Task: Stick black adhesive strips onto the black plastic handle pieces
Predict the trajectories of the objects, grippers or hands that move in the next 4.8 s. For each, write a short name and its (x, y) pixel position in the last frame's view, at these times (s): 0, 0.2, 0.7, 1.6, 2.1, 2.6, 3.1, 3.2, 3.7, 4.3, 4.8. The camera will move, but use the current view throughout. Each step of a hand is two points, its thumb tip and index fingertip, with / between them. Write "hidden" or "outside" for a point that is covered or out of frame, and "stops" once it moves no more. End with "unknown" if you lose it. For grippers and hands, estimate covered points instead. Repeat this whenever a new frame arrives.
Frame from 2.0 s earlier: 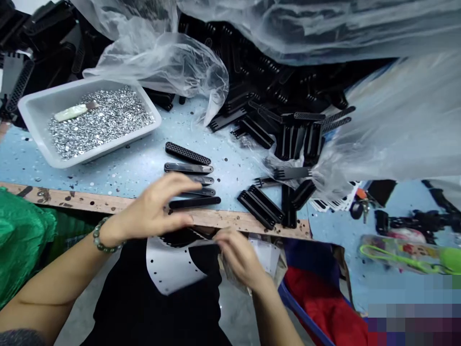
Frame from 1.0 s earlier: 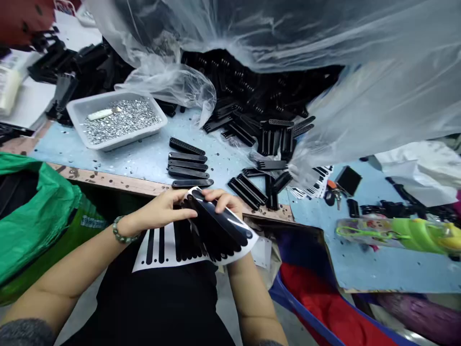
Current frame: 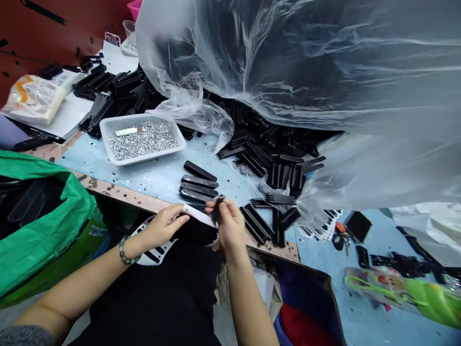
black adhesive strip: (217, 210) (227, 174) (200, 168) (193, 172) (194, 172) (197, 174) (199, 175) (200, 174) (199, 175) hidden hidden
left hand: (188, 215)/(188, 218) (181, 199)/(182, 199) (184, 170)/(187, 164) (187, 172)/(190, 171) (184, 172)/(190, 171) (189, 171)/(191, 172) (193, 172)/(192, 174) (193, 172)/(192, 174) (193, 172)/(192, 175) (196, 181)/(195, 169) (200, 204)/(204, 176)
right hand: (224, 203)/(219, 201) (224, 177)/(225, 171) (198, 169)/(194, 165) (194, 173)/(190, 171) (194, 172)/(190, 171) (205, 175)/(206, 172) (210, 173)/(208, 176) stops

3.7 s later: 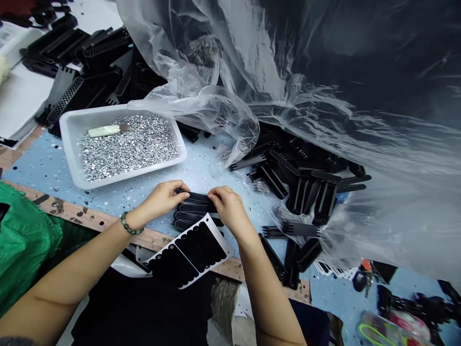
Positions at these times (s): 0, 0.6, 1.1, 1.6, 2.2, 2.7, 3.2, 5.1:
bunch of black plastic handle pieces: (194, 210) (194, 214) (190, 203) (202, 219) (201, 213) (204, 214) (204, 214) outside
left hand: (189, 195)/(188, 195) (192, 209)/(192, 190) (195, 241)/(204, 202) (196, 247)/(203, 205) (202, 237)/(201, 194) (205, 236)/(200, 193) (207, 237)/(201, 194) outside

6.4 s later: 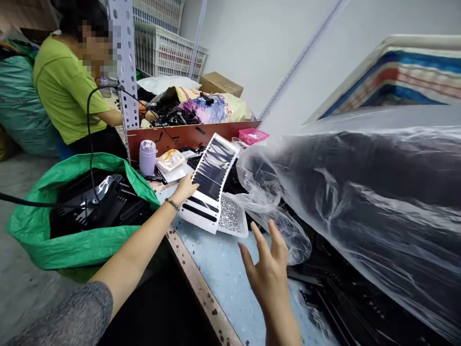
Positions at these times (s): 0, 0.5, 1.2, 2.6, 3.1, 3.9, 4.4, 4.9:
white sheet of black adhesive strips: (209, 181) (190, 175) stops
large clear plastic bag: (367, 216) (367, 216) (367, 216) outside (459, 251) (426, 220) (397, 205) (384, 207)
left hand: (198, 185)/(197, 177) (202, 278)/(215, 269) outside (428, 219)/(413, 216) unknown
right hand: (244, 242)/(254, 223) outside/(292, 336) outside (357, 329)/(356, 325) (409, 216)/(402, 208) (367, 209)/(354, 208) (346, 184)/(347, 179) (261, 199)/(267, 180)

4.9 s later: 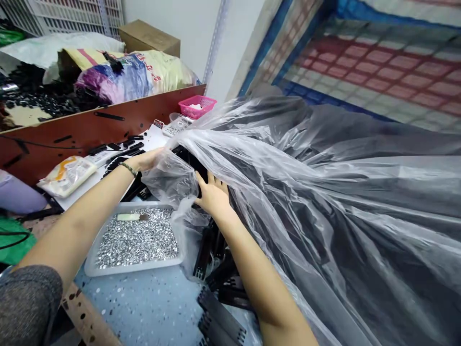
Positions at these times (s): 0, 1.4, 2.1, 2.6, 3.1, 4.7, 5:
large clear plastic bag: (310, 192) (337, 178) outside stops
black plastic handle piece with lattice edge: hidden hidden (228, 280) outside outside outside outside
left hand: (173, 158)/(173, 155) (178, 173)/(180, 158) outside outside outside/(153, 336) outside outside
right hand: (193, 198)/(198, 171) (314, 189)/(317, 189) (236, 293)/(231, 271) outside outside outside outside

